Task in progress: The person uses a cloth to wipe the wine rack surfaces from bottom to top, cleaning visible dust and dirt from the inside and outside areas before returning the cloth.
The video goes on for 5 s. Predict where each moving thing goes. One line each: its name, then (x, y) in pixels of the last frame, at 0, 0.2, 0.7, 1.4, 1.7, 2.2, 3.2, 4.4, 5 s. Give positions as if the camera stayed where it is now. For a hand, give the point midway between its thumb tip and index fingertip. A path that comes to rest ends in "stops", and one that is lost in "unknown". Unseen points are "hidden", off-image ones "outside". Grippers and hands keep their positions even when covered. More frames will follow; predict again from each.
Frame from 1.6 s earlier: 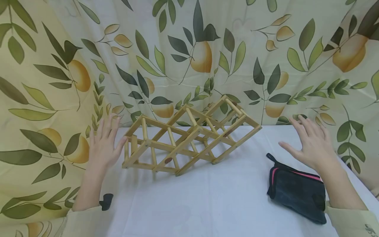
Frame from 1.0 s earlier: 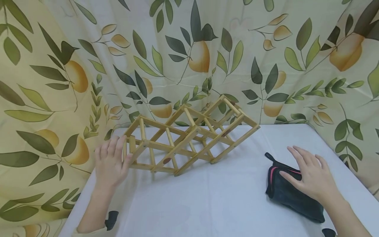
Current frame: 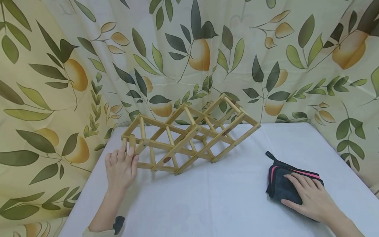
black cloth with pink trim: (294, 186) (294, 186) (295, 185) (295, 184) (295, 183) (287, 171) (290, 140) (248, 130) (236, 129)
right hand: (288, 188) (288, 189) (287, 192) (286, 190) (287, 190) (290, 174) (294, 146) (250, 140) (233, 138)

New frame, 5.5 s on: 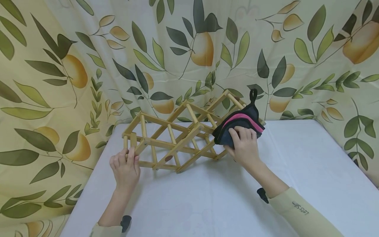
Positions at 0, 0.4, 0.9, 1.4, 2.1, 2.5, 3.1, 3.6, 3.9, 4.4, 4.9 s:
black cloth with pink trim: (238, 128) (237, 128) (237, 128) (239, 127) (235, 135) (241, 131) (238, 130) (237, 132) (234, 137) (247, 131) (242, 131)
right hand: (233, 136) (232, 137) (230, 135) (230, 135) (227, 142) (236, 136) (232, 137) (230, 139) (227, 144) (242, 136) (237, 137)

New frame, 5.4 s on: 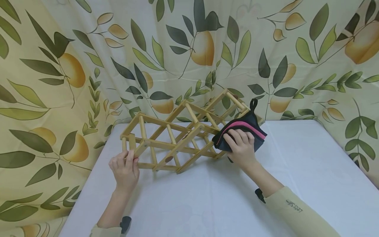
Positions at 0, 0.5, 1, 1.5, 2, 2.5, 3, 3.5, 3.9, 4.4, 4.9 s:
black cloth with pink trim: (240, 133) (239, 132) (237, 135) (238, 133) (243, 130) (256, 128) (255, 128) (249, 131) (246, 132) (263, 126) (279, 127)
right hand: (230, 139) (227, 138) (227, 139) (228, 138) (235, 132) (245, 126) (243, 125) (238, 129) (235, 131) (253, 122) (268, 121)

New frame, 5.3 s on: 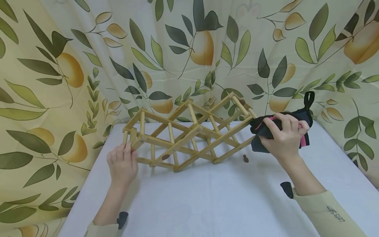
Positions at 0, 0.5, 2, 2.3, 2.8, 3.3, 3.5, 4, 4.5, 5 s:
black cloth with pink trim: (281, 128) (282, 130) (317, 118) (289, 112) (262, 109) (254, 113) (252, 113) (249, 114) (272, 120) (263, 115)
folding wooden wine rack: (192, 135) (193, 135) (196, 146) stops
left hand: (140, 146) (158, 133) (149, 148) stops
right hand: (270, 123) (272, 125) (301, 113) (279, 120) (257, 120) (261, 116) (258, 116) (257, 114) (261, 120) (258, 113)

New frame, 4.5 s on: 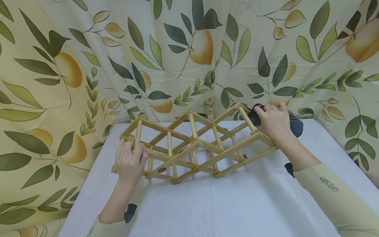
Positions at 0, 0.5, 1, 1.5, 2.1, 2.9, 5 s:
black cloth with pink trim: (272, 120) (263, 115) (264, 117) (272, 121) (264, 116) (263, 115) (307, 115)
folding wooden wine rack: (195, 145) (195, 145) (194, 145) (195, 145) (195, 145) (194, 145) (210, 139)
left hand: (148, 148) (148, 148) (149, 147) (149, 147) (149, 147) (149, 147) (171, 141)
right hand: (261, 120) (258, 113) (259, 114) (260, 119) (259, 114) (257, 117) (317, 109)

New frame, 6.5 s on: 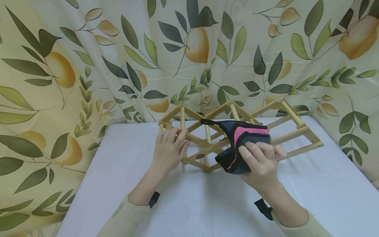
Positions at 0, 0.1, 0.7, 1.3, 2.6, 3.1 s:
black cloth with pink trim: (243, 145) (241, 145) (223, 153) (213, 154) (205, 158) (215, 153)
left hand: (194, 136) (185, 139) (172, 148) stops
right hand: (240, 153) (237, 155) (212, 163) (201, 161) (196, 162) (204, 160)

